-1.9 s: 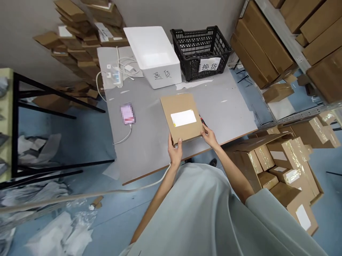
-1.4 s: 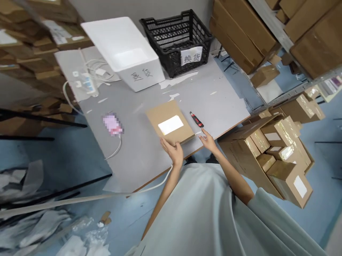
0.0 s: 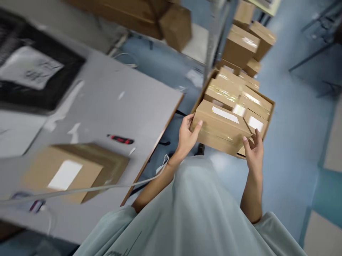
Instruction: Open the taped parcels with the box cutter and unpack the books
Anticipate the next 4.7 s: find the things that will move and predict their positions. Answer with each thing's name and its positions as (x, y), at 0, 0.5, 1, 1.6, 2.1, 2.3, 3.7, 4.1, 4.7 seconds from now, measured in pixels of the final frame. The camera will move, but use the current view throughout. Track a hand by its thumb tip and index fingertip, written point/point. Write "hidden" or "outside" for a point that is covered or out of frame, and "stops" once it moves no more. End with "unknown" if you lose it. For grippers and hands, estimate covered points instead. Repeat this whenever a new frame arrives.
medium taped cardboard box: (222, 128) (110, 135) (94, 141) (93, 146) stops
narrow taped cardboard box: (222, 92) (222, 92) (222, 92) (222, 92) (219, 96) (215, 97) (114, 122) stops
small labeled cardboard box: (239, 110) (239, 110) (239, 110) (239, 110) (239, 110) (239, 110) (239, 110) (229, 111) (225, 102)
left hand: (201, 123)/(196, 114) (63, 136)/(49, 129) (90, 132)/(78, 124) (190, 110)/(187, 100) (210, 97)/(207, 90) (200, 91)/(198, 85) (179, 125)/(181, 115) (225, 121)/(217, 114) unknown
right hand: (243, 138)/(253, 128) (121, 136)/(132, 125) (130, 142)/(141, 133) (224, 117)/(229, 116) (229, 101)/(231, 102) (226, 101)/(230, 101) (204, 132)/(212, 128) (236, 130)/(237, 127) (226, 117)/(229, 110)

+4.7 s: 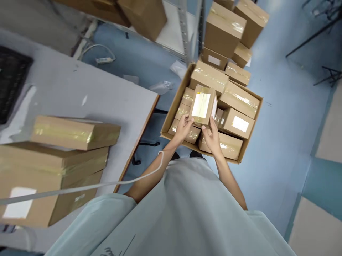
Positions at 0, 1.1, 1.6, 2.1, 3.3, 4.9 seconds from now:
small labeled cardboard box: (203, 106) (91, 114) stops
long taped cardboard box: (222, 146) (222, 146) (219, 144) (223, 142) outside hidden
right hand: (201, 126)/(207, 115) (161, 132)/(172, 125) (234, 150)/(238, 150) (242, 151)/(244, 152) outside/(26, 75) unknown

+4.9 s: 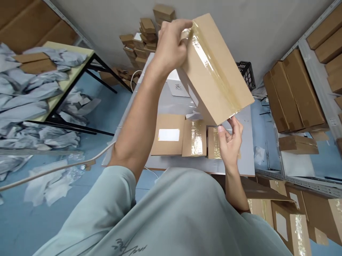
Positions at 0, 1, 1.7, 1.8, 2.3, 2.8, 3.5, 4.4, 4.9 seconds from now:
wide cardboard box with white label: (168, 134) (168, 134) (168, 134) (168, 134) (168, 134) (168, 134) (170, 135) (173, 124) (175, 108)
medium taped cardboard box: (194, 138) (194, 138) (194, 138) (194, 138) (194, 138) (194, 138) (197, 138) (198, 128) (199, 113)
narrow taped cardboard box: (214, 143) (214, 143) (214, 143) (214, 143) (214, 143) (214, 143) (218, 142) (217, 133) (217, 114)
small labeled cardboard box: (229, 146) (229, 146) (229, 146) (229, 146) (229, 146) (232, 145) (233, 146) (232, 136) (232, 116)
long taped cardboard box: (214, 70) (207, 90) (281, 132) (278, 140) (257, 148) stops
left hand: (173, 44)/(181, 22) (197, 63)/(205, 52) (266, 111)/(277, 107) (263, 118)/(273, 116) (247, 135)/(253, 131) (174, 146)/(165, 141) (165, 150)/(155, 148) (163, 139)/(159, 138) (167, 117)/(163, 118)
right hand: (219, 128)/(230, 112) (199, 139)/(216, 129) (272, 168)/(281, 165) (271, 172)/(280, 169) (258, 174)/(256, 173) (226, 155)/(230, 153) (227, 155)/(237, 159) (223, 143)/(230, 145) (223, 123)/(227, 126)

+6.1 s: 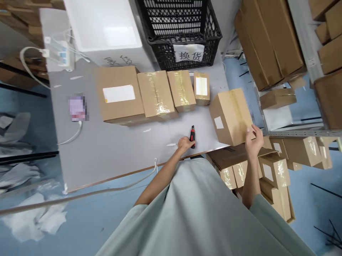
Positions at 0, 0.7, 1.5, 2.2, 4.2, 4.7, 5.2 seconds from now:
long taped cardboard box: (232, 117) (232, 119) (155, 150) (148, 142) (155, 148) (150, 147) (153, 144)
left hand: (194, 143)/(191, 144) (221, 98)/(220, 96) (102, 181)/(102, 176) (110, 157)/(109, 149) (133, 172)/(130, 168) (115, 175)/(121, 172) (109, 176)/(125, 170)
right hand: (249, 130)/(250, 125) (236, 143)/(236, 138) (175, 168)/(182, 159) (162, 144)/(166, 140) (170, 160)/(175, 149) (169, 164)/(174, 151) (182, 154)/(186, 149)

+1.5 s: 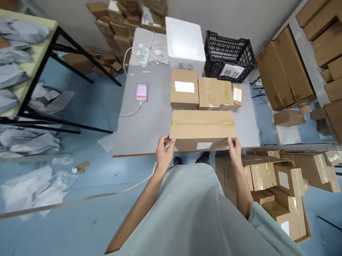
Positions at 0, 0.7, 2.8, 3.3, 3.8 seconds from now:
long taped cardboard box: (203, 129) (186, 128) (189, 135) (190, 132) (189, 132)
left hand: (175, 138)/(172, 136) (164, 130)/(162, 125) (176, 147)/(171, 145) (168, 144)/(167, 145) (161, 144)/(166, 147)
right hand: (229, 138)/(227, 137) (205, 128)/(206, 127) (206, 144)/(207, 138) (212, 142)/(211, 136) (215, 141)/(214, 140)

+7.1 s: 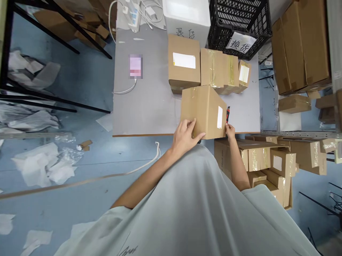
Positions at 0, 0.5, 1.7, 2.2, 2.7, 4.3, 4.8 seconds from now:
wide cardboard box with white label: (184, 62) (184, 62) (184, 62) (184, 62) (184, 62) (201, 57) (205, 56)
medium taped cardboard box: (212, 69) (212, 69) (212, 69) (212, 69) (212, 69) (225, 66) (229, 64)
narrow taped cardboard box: (230, 72) (230, 72) (230, 72) (230, 72) (230, 72) (243, 66) (245, 66)
small labeled cardboard box: (244, 74) (244, 74) (244, 74) (244, 74) (244, 74) (254, 66) (257, 65)
long taped cardboard box: (203, 112) (206, 113) (160, 112) (181, 115) (189, 108) (185, 117) (185, 117)
left hand: (203, 133)/(196, 120) (214, 135)/(206, 121) unknown
right hand: (225, 120)/(222, 125) (226, 121)/(222, 127) (132, 147)/(144, 126) (204, 117)/(212, 115) (223, 117)/(215, 119) (243, 80)/(251, 85) (224, 108)/(230, 107)

